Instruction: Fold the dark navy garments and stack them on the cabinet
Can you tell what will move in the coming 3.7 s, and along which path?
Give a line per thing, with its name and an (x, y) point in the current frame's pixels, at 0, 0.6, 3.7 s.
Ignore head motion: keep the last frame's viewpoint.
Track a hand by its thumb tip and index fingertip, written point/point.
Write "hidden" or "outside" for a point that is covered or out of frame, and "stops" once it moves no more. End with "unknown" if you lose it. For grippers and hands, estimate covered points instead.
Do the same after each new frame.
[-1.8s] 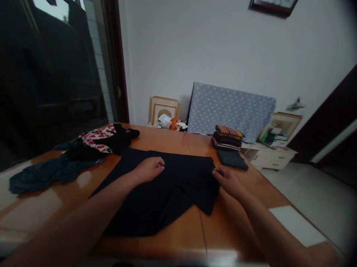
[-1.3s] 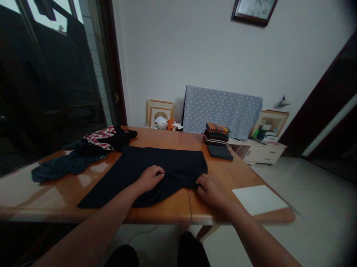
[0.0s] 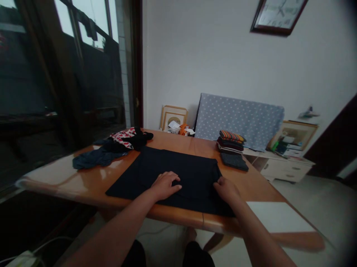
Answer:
dark navy garment: (176, 172) (173, 173) (171, 188)
left hand: (180, 188)/(180, 182) (178, 189)/(178, 183) (107, 185)/(106, 189)
right hand: (217, 183)/(218, 187) (219, 188)/(219, 184) (248, 211)/(252, 216)

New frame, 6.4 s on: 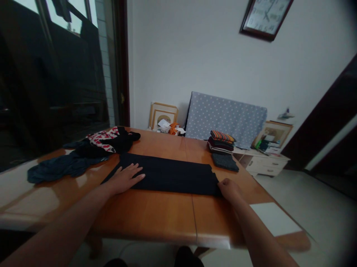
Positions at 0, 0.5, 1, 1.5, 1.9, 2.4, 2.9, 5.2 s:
dark navy garment: (170, 175) (172, 176) (171, 178) (171, 178) (169, 182) (169, 183) (169, 183) (173, 181)
left hand: (143, 177)/(143, 170) (139, 163)/(139, 159) (136, 158)/(138, 154) (131, 155)/(133, 154) (112, 177)/(116, 174) (107, 186)/(110, 184) (134, 176)/(134, 172) unknown
right hand: (219, 184)/(221, 188) (214, 170)/(213, 170) (208, 170)/(204, 163) (211, 166)/(210, 165) (224, 189)/(220, 186) (227, 194)/(222, 189) (218, 182)/(215, 177) (234, 188)/(229, 181)

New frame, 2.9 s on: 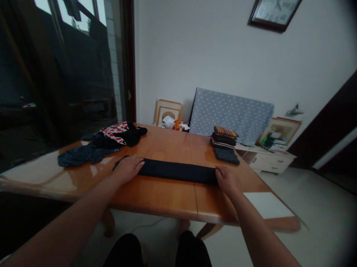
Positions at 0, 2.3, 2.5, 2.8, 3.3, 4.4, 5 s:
right hand: (218, 172)/(216, 167) (233, 176)/(229, 171) (232, 176)/(228, 171) (228, 177)/(227, 173) (221, 185)/(216, 177) (217, 161)/(216, 160) (209, 172)/(205, 166)

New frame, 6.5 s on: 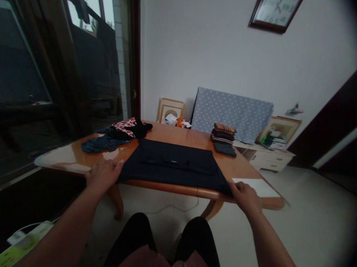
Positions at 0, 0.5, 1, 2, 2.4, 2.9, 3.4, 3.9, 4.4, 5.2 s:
left hand: (124, 163)/(117, 167) (126, 163)/(125, 166) unknown

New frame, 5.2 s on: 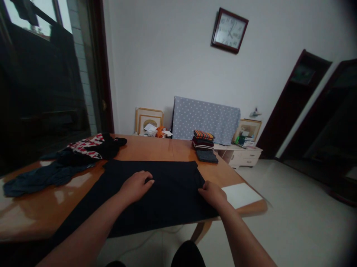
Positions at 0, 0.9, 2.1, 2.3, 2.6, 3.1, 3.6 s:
dark navy garment: (152, 195) (151, 182) (148, 181) (147, 181) (146, 182) (147, 190) (147, 190)
left hand: (154, 182)/(153, 180) (187, 176)/(185, 179) (197, 187)/(201, 188) (196, 184)/(197, 188) (189, 173)/(190, 179) (188, 176)/(186, 179) (140, 167)/(141, 169)
right hand: (202, 189)/(204, 190) (200, 173)/(199, 173) (203, 156)/(201, 157) unknown

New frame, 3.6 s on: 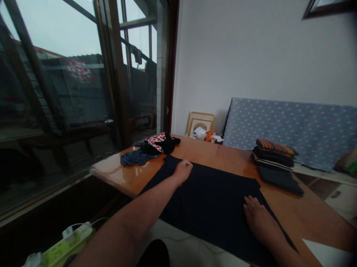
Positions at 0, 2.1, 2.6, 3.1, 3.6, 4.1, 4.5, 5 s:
dark navy garment: (208, 202) hidden (202, 198) stops
right hand: (246, 208)/(245, 200) (244, 212)/(243, 203) (244, 209)/(246, 200) (244, 208)/(246, 200) (244, 206)/(245, 199) (267, 208)/(262, 200) (265, 242)/(264, 226) (268, 254)/(265, 234)

